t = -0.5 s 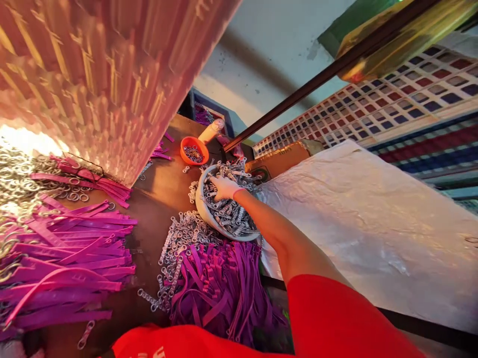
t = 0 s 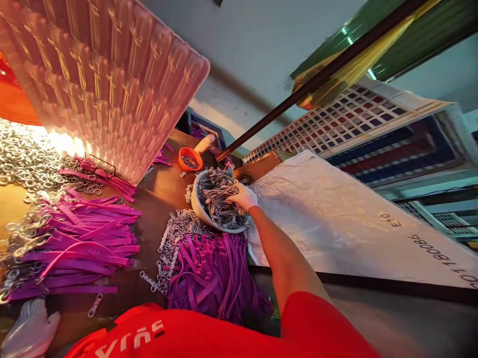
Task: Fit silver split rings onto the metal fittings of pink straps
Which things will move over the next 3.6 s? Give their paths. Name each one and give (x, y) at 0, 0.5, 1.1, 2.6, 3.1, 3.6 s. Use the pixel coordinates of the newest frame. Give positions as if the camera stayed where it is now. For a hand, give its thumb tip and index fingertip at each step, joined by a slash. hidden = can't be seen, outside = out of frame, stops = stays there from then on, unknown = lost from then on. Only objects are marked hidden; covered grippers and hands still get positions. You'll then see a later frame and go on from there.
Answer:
bunch of silver metal fittings: (223, 202) (251, 193) (168, 240) (167, 248) stops
right hand: (231, 195)/(235, 187) (254, 200)/(266, 189) (154, 279)/(154, 255) unknown

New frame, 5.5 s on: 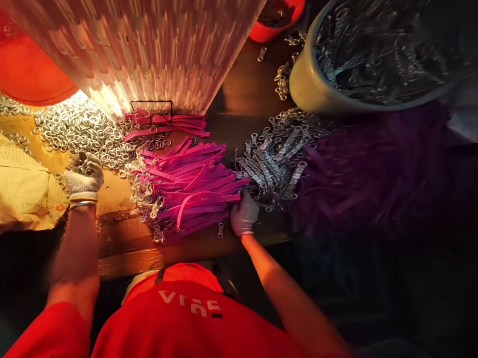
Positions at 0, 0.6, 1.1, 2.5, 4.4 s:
handful of silver split rings: (84, 163) (179, 265) hidden (225, 262) (223, 209)
left hand: (79, 152)/(82, 156) (175, 247)/(176, 254) unknown
right hand: (237, 201)/(241, 190) (218, 250)/(213, 245) (198, 214)/(196, 211) (242, 251)/(232, 235) (264, 236)/(245, 222)

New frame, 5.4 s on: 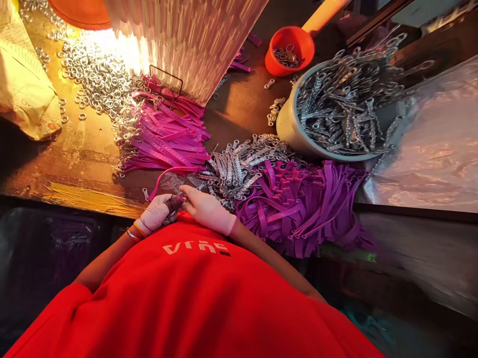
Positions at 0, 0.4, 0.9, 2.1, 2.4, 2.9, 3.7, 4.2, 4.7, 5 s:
handful of silver split rings: (173, 204) (176, 211) (140, 180) (179, 206) (172, 206) (174, 204) (178, 214) (169, 201) (177, 187) (172, 189)
pink strap with metal fitting: (170, 169) (170, 169) (164, 190) (145, 182) stops
left hand: (182, 201)/(178, 210) (186, 208)/(178, 216) (143, 188)/(148, 184) (188, 210)/(189, 201) (183, 199)/(178, 205) (185, 195)/(181, 203) (191, 215)/(183, 220) (179, 191)/(181, 201) (181, 189)/(183, 189) (181, 182)/(180, 189)
right hand: (182, 203)/(180, 191) (183, 213)/(186, 203) (183, 206)/(191, 204) (183, 202)/(176, 193) (188, 194)/(185, 188) (186, 201)/(190, 208) (189, 213)/(199, 220) (190, 200)/(189, 207) (193, 191)/(188, 191) (188, 188)/(184, 188)

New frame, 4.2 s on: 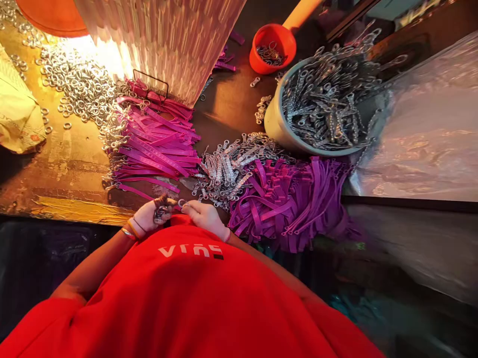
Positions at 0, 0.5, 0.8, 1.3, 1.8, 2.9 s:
handful of silver split rings: (162, 210) (171, 193) (165, 197) (168, 199) (170, 206) (146, 208)
pink strap with metal fitting: (136, 192) (136, 192) (136, 192) (136, 192) (136, 192) (162, 211)
left hand: (172, 200)/(175, 209) (175, 195)/(177, 194) (174, 189)/(174, 196) (178, 198)/(174, 202) (179, 208)/(172, 210) (151, 210)/(150, 210)
right hand: (183, 207)/(183, 213) (186, 197)/(181, 197) (181, 195)/(177, 195) (179, 197)/(179, 198) (177, 201)/(177, 202) (172, 212)/(179, 209)

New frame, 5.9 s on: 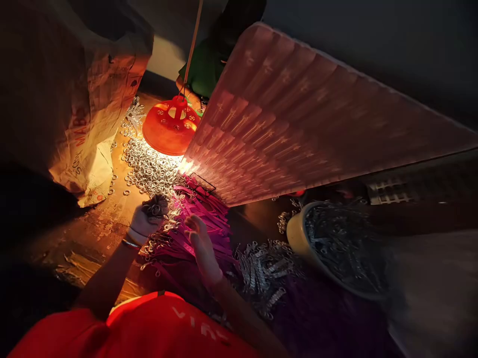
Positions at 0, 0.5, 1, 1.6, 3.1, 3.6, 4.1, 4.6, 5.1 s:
handful of silver split rings: (155, 209) (147, 207) (137, 218) (127, 236) (147, 287) (217, 304) (210, 339) (204, 294) hidden
pink strap with metal fitting: hidden (193, 253) hidden hidden (178, 271) (178, 271) (178, 271) (178, 271) (190, 282)
silver metal fitting: hidden hidden hidden hidden hidden (242, 334) (240, 324) (239, 315) (237, 308)
left hand: (157, 200)/(160, 203) (162, 208)/(164, 205) (146, 212)/(149, 216) (128, 229)/(131, 224) (152, 274)/(154, 279) (218, 285)/(222, 310) (212, 313)/(216, 329) (213, 295)/(210, 292) (180, 288)/(186, 275)
right hand: (193, 233)/(190, 219) (141, 206)/(138, 202) (131, 222)/(128, 209) (142, 185)/(135, 182) unknown

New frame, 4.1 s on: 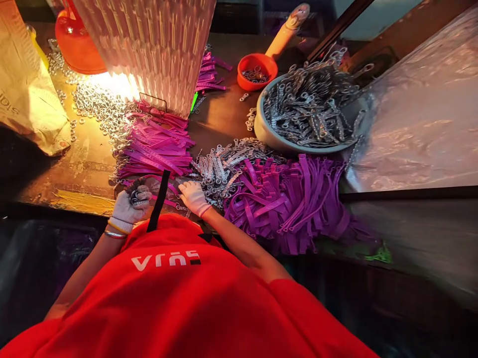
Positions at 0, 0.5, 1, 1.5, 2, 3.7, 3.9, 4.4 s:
handful of silver split rings: (136, 196) (152, 186) hidden hidden hidden hidden (157, 187) (155, 188)
pink strap with metal fitting: (166, 202) (166, 202) (160, 195) (154, 198) (147, 191) (131, 182) stops
silver metal fitting: (192, 204) (193, 201) (194, 198) (187, 207) hidden (177, 200) (177, 200) hidden
left hand: (139, 184)/(136, 187) (158, 185)/(158, 185) (146, 196)/(152, 189) (140, 199)/(143, 194) (159, 222)/(169, 220) unknown
right hand: (181, 195)/(181, 190) (175, 198)/(175, 198) (190, 206)/(195, 203) (201, 202)/(198, 199) (173, 208)/(170, 208) (176, 186)/(172, 177) (176, 187)/(174, 179) (169, 186)/(169, 180)

